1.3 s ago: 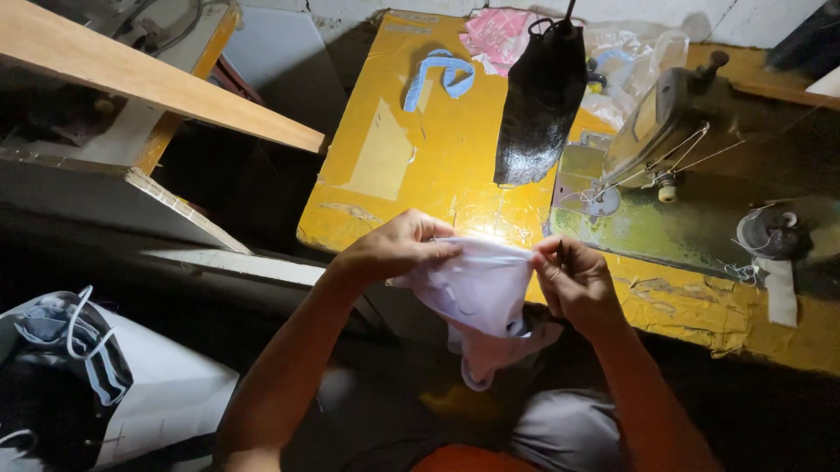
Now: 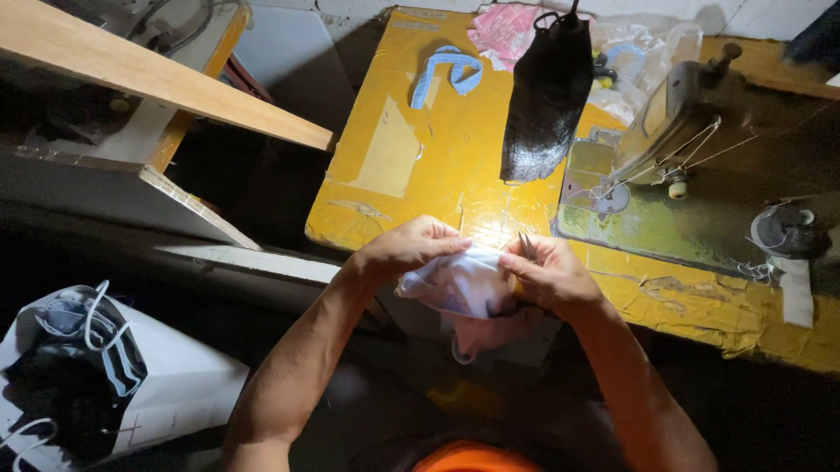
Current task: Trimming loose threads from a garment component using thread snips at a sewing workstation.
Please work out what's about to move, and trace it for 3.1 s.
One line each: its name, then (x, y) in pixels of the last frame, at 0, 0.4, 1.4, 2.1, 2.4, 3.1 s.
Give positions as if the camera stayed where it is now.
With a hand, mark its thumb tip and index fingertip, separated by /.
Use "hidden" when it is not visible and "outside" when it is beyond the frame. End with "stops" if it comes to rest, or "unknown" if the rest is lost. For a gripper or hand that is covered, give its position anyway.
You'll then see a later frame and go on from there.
white fabric garment piece: (470, 296) (473, 301) (475, 300) (460, 288) (476, 300) (514, 305)
small thread snips: (528, 253) (517, 260) hidden hidden (554, 251) hidden
left hand: (469, 249)/(469, 263) (484, 252)/(493, 260) (479, 252)/(483, 264) (482, 241)/(482, 262) (458, 244)/(457, 258) (485, 237)/(489, 244)
right hand: (500, 266)/(501, 273) (488, 261)/(494, 267) (496, 255)/(494, 258) (500, 252)/(498, 236) (525, 263)/(526, 269) (548, 252)/(546, 252)

